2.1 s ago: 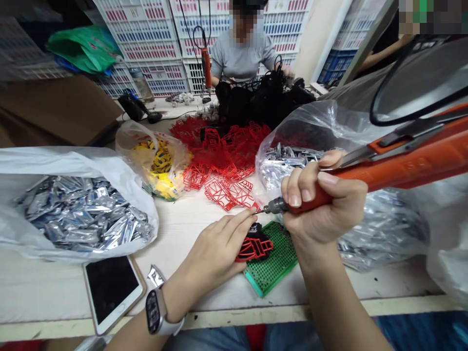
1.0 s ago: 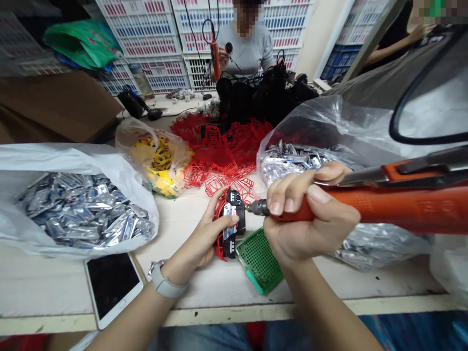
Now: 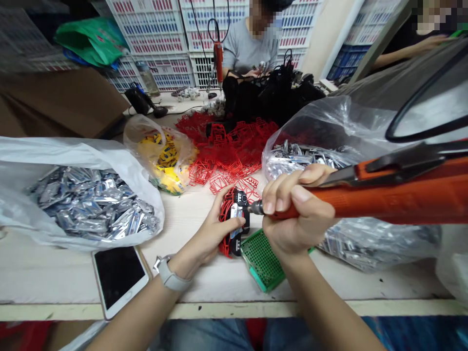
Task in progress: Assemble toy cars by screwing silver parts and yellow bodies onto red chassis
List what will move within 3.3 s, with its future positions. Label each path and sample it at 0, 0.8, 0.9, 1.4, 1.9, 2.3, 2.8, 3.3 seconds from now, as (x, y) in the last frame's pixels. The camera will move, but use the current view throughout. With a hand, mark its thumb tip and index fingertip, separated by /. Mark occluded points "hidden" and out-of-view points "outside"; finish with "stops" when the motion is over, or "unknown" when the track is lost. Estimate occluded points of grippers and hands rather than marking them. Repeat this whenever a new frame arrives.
orange electric screwdriver: (380, 195) (304, 151) (385, 130) stops
red and black toy car chassis: (234, 222) (229, 217) (230, 218) (231, 216) (240, 211) (241, 215) (245, 205) (253, 204)
silver side panel: hidden hidden hidden hidden hidden hidden (349, 212) (273, 194)
left hand: (247, 220)/(232, 186) (243, 210)/(221, 186) (245, 213)/(223, 188) (244, 220)/(225, 193) (243, 224)/(237, 188) (244, 226)/(239, 187) (233, 220)/(241, 193) (243, 240)/(252, 207)
right hand: (290, 184)/(305, 184) (319, 179)/(292, 153) (334, 169)/(307, 150) (343, 180)/(333, 179) (335, 185)/(318, 177) (355, 171)/(352, 174) (359, 205)/(328, 200) (273, 193)/(267, 168)

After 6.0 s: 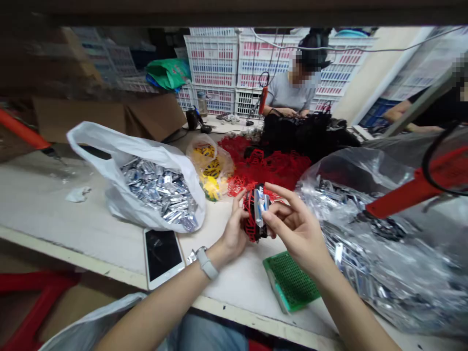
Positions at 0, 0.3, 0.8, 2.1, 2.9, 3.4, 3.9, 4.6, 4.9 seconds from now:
orange electric screwdriver: (424, 185) (424, 185) (424, 185) (424, 185) (424, 185) (424, 185) (428, 204) (390, 240) (380, 246)
red and black toy car chassis: (254, 214) (262, 217) (264, 213) (260, 211) (259, 215) (264, 225) (264, 225) (264, 227) (264, 228)
silver side panel: (260, 206) (278, 215) (279, 215) (271, 217) (259, 215) (262, 223) (262, 223) (263, 225) (264, 227)
left hand: (249, 210)/(260, 200) (259, 223)/(245, 191) (271, 222)/(245, 193) (274, 223)/(244, 195) (260, 209)/(250, 199) (268, 215)/(260, 210) (267, 214)/(261, 210) (266, 218)/(258, 213) (268, 219)/(260, 214)
right hand: (263, 211)/(262, 187) (281, 216)/(274, 202) (279, 222)/(279, 200) (273, 223)/(271, 203) (260, 231)/(262, 205) (347, 210)/(338, 191) (453, 227)/(358, 188) (332, 246)/(327, 249) (321, 248)/(318, 252)

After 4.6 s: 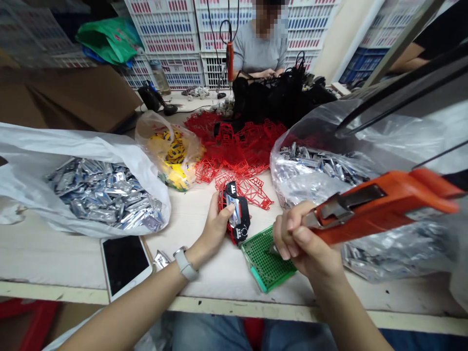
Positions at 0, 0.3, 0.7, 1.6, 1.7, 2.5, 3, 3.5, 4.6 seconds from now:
orange electric screwdriver: (362, 210) (350, 218) (343, 223) (371, 196) (373, 194) (368, 190) (369, 189) (368, 220) (390, 229)
right hand: (293, 231)/(291, 233) (282, 235)/(281, 238) (274, 239)/(275, 241) (317, 152)/(309, 190) (323, 151)/(309, 190) (341, 152)/(300, 183) (306, 156)/(288, 186) (296, 220)/(293, 229) (363, 196)/(345, 218)

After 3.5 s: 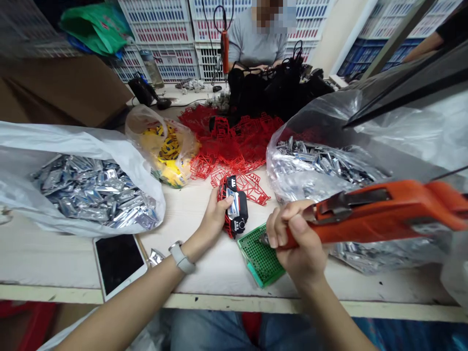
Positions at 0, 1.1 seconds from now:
orange electric screwdriver: (366, 214) (388, 224)
right hand: (292, 216)/(289, 225) (362, 191)/(343, 214)

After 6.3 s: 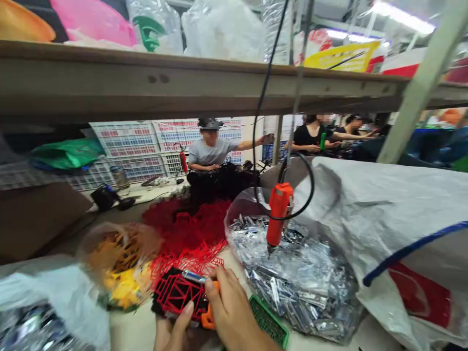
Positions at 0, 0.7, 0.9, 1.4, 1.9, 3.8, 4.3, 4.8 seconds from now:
red and black toy car chassis: (181, 295) (159, 294) (153, 293) (164, 297) (196, 322) hidden hidden (194, 336)
yellow toy car body piece: (210, 310) outside outside (210, 283) (216, 290) hidden hidden (194, 294)
left hand: (190, 292)/(174, 280) (158, 287)/(139, 280) (151, 290)/(128, 281) (167, 294)/(147, 283) (197, 319)/(189, 285) unknown
right hand: (206, 278)/(204, 287) (194, 327)/(199, 328) outside (210, 278)/(204, 275) (214, 272)/(211, 282) unknown

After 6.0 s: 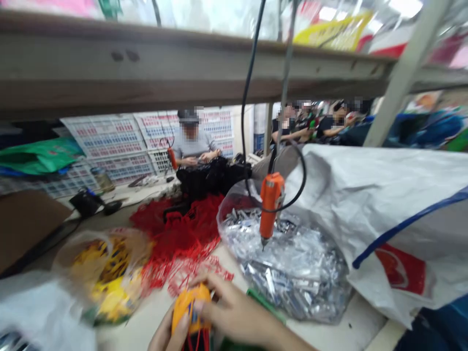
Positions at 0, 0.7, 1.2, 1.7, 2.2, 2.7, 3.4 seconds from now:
orange electric screwdriver: (270, 207) (270, 207) (270, 207) (269, 241) (257, 276) (251, 276) (267, 257)
red and black toy car chassis: (196, 333) (191, 340) (188, 344) (186, 341) (196, 344) stops
yellow toy car body piece: (192, 308) (200, 294) (184, 294) (184, 295) (195, 296) stops
right hand: (189, 309)/(191, 292) (186, 335)/(183, 286) (273, 239)/(272, 235) (255, 286)/(244, 242) (222, 308)/(225, 289) (218, 312)/(220, 296) (225, 295)/(226, 273)

